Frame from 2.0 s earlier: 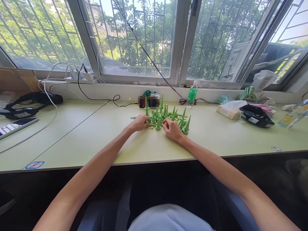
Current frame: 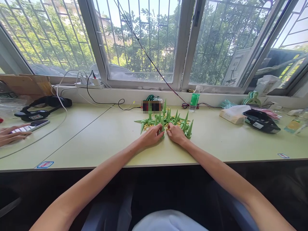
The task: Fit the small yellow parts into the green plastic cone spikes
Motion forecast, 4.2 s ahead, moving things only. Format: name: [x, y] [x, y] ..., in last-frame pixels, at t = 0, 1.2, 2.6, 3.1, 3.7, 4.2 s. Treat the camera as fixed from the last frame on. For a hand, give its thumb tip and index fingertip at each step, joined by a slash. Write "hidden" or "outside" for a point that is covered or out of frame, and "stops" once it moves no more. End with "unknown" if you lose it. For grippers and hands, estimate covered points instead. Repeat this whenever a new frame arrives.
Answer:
left hand: [164, 133]/[161, 133] [162, 125]/[157, 128] [163, 125]/[157, 128] [165, 127]/[157, 129] stops
right hand: [168, 130]/[168, 129] [165, 126]/[164, 127] [165, 126]/[166, 129] [165, 125]/[169, 132] [163, 128]/[163, 131] [164, 128]/[166, 134]

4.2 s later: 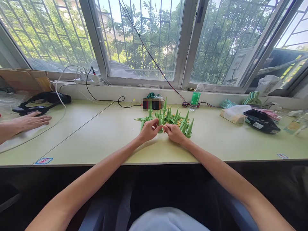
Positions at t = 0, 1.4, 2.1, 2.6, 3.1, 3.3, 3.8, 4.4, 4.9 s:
right hand: [164, 126]/[166, 133] [164, 123]/[169, 133] [163, 127]/[162, 126] [164, 127]/[165, 131] [164, 125]/[168, 133] [163, 124]/[167, 133] [162, 128]/[163, 127] [164, 124]/[170, 131] [164, 125]/[169, 133]

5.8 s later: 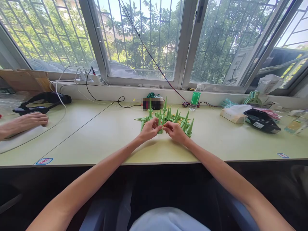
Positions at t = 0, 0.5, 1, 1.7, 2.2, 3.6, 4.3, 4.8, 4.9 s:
right hand: [163, 128]/[164, 129] [164, 125]/[167, 133] [162, 125]/[167, 132] [163, 124]/[170, 135] [165, 122]/[169, 134] [162, 128]/[162, 128] [163, 129]/[167, 134] stops

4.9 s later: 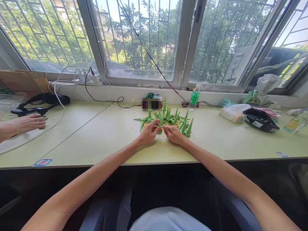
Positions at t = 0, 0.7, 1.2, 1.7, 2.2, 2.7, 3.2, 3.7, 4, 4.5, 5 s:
right hand: [163, 126]/[167, 135] [164, 122]/[167, 134] [163, 124]/[169, 133] [163, 125]/[167, 132] [163, 128]/[168, 133] [161, 131]/[166, 135] [160, 133]/[164, 136] [159, 132]/[164, 136] [159, 133]/[164, 136] [166, 125]/[172, 133] [171, 119]/[170, 121]

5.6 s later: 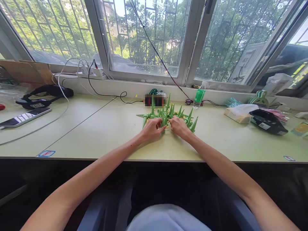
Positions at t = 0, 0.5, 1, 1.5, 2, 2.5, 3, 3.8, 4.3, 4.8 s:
left hand: [166, 127]/[160, 128] [166, 128]/[161, 130] [166, 128]/[161, 130] [166, 129]/[161, 130] [166, 128]/[161, 130] [165, 127]/[159, 129] [163, 122]/[158, 126] stops
right hand: [173, 124]/[170, 125] [173, 124]/[171, 126] [173, 124]/[172, 126] [174, 124]/[174, 125] [172, 124]/[173, 125] [171, 122]/[171, 123] [170, 120]/[169, 121] [170, 120]/[167, 121] [168, 119]/[167, 122] [167, 119]/[167, 123]

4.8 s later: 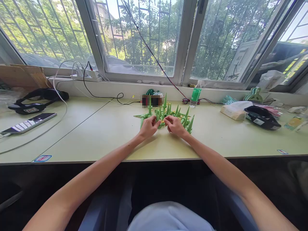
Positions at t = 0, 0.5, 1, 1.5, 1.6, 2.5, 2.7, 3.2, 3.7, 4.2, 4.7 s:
left hand: [161, 122]/[155, 124] [163, 124]/[160, 127] [162, 124]/[160, 127] [163, 125]/[162, 126] stops
right hand: [164, 119]/[164, 122] [163, 119]/[167, 125] [163, 120]/[164, 124] [163, 120]/[164, 124] [163, 119]/[165, 125] [163, 117]/[168, 127] [163, 117]/[168, 126] [163, 117]/[167, 128] [163, 117]/[167, 128] [163, 117]/[167, 128] [163, 118]/[166, 125]

